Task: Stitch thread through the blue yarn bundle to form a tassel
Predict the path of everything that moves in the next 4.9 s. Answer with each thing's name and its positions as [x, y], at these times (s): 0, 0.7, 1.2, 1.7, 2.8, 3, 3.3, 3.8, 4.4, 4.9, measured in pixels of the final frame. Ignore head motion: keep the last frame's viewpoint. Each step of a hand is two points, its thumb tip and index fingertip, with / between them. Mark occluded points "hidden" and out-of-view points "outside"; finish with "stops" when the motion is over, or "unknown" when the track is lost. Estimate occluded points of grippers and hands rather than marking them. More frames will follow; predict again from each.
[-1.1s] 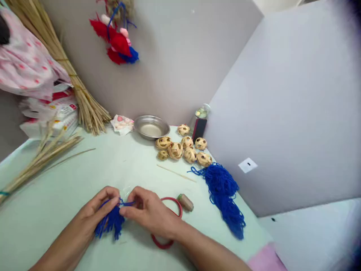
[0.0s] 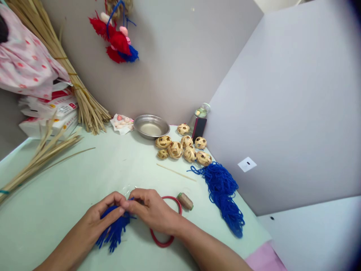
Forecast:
small blue yarn tassel: [114, 225] [116, 224] [115, 222] [114, 222] [116, 215] [114, 215] [120, 212] [118, 217] [117, 209] [120, 213]
right hand: [116, 206]/[133, 213] [112, 213]/[125, 205] [114, 208]/[129, 211] [115, 206]/[127, 202] [125, 207]/[129, 204] [116, 213]/[126, 207] [121, 196]/[130, 196] [113, 211]/[127, 203] [118, 203]/[127, 202] [118, 200]/[130, 197]

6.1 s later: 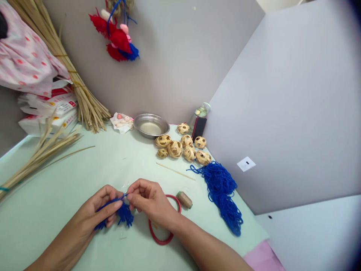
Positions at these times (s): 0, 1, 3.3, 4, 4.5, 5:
small blue yarn tassel: [118, 211] [116, 220] [113, 221] [110, 223] [108, 222] [113, 228]
left hand: [125, 196]/[119, 203] [125, 195]/[123, 202] [124, 196]/[118, 206] [123, 200]/[122, 197] [119, 193]/[119, 198] [128, 202]/[124, 214]
right hand: [119, 198]/[127, 197] [118, 196]/[130, 198] [128, 195]/[126, 197] [128, 201]/[120, 201] [132, 197]/[130, 199] [121, 197]/[130, 201]

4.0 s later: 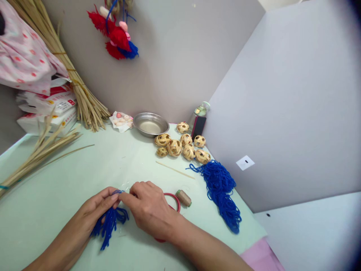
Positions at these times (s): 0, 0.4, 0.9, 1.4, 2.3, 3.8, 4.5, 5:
small blue yarn tassel: [109, 221] [107, 219] [113, 225] [112, 222] [110, 216] [116, 213] [113, 215] [115, 218]
left hand: [123, 198]/[121, 195] [119, 191]/[119, 196] [128, 200]/[124, 211] unknown
right hand: [127, 199]/[120, 200] [131, 195]/[130, 197] [121, 195]/[130, 199] [132, 181]/[136, 179] [112, 217]/[124, 211] [118, 195]/[127, 199] [112, 212]/[125, 203] [114, 202]/[124, 199]

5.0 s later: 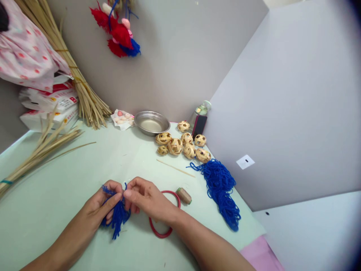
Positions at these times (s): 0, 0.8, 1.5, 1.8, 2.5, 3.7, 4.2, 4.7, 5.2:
small blue yarn tassel: [117, 213] [114, 212] [118, 215] [120, 224] [117, 210] [115, 209] [115, 211] [112, 210] [115, 214]
left hand: [124, 189]/[121, 197] [122, 187]/[118, 197] [130, 193]/[126, 201] [136, 204]/[130, 209] [127, 190]/[123, 196] [121, 187]/[120, 195] [124, 190]/[124, 193] [122, 188]/[119, 191] [127, 191]/[125, 197]
right hand: [116, 197]/[126, 196] [132, 196]/[118, 196] [125, 194]/[130, 199] [125, 183]/[130, 190] [119, 193]/[131, 204] [116, 204]/[127, 196] [130, 182]/[132, 183] [136, 193]/[121, 194] [125, 187]/[131, 192]

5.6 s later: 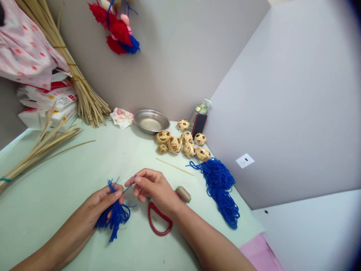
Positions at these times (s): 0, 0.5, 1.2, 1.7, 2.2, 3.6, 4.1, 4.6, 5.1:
left hand: [125, 189]/[124, 196] [124, 189]/[122, 201] [129, 190]/[126, 197] [123, 185]/[122, 193] [129, 190]/[124, 196] [123, 187]/[124, 192] [122, 186]/[123, 189] [132, 197]/[130, 196] [120, 185]/[120, 192]
right hand: [130, 179]/[132, 184] [120, 194]/[125, 200] [122, 196]/[127, 201] [117, 198]/[124, 201] [123, 195]/[127, 195] [118, 201]/[125, 199] [117, 204]/[126, 205] [124, 190]/[131, 197] [116, 210]/[124, 203]

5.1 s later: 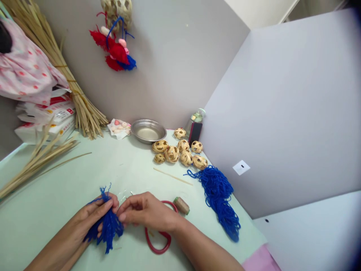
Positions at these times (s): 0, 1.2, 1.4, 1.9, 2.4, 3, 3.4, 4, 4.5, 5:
small blue yarn tassel: [107, 224] [104, 216] [104, 220] [111, 225] [114, 220] [113, 221] [111, 224] [110, 221] [110, 227] [103, 226]
left hand: [115, 199]/[115, 206] [111, 196]/[110, 195] [113, 198]/[112, 201] [120, 204]/[120, 205] [123, 204]/[119, 210] [121, 204]/[118, 212] [121, 207]/[116, 216] [120, 204]/[118, 213] [121, 204]/[117, 216] [119, 204]/[113, 209]
right hand: [110, 226]/[119, 219] [109, 233]/[120, 215] [106, 241]/[120, 224] [111, 212]/[124, 210] [119, 203]/[124, 208] [113, 206]/[124, 210] [111, 221]/[121, 214] [112, 220]/[120, 213] [113, 204]/[120, 203] [123, 207]/[111, 209]

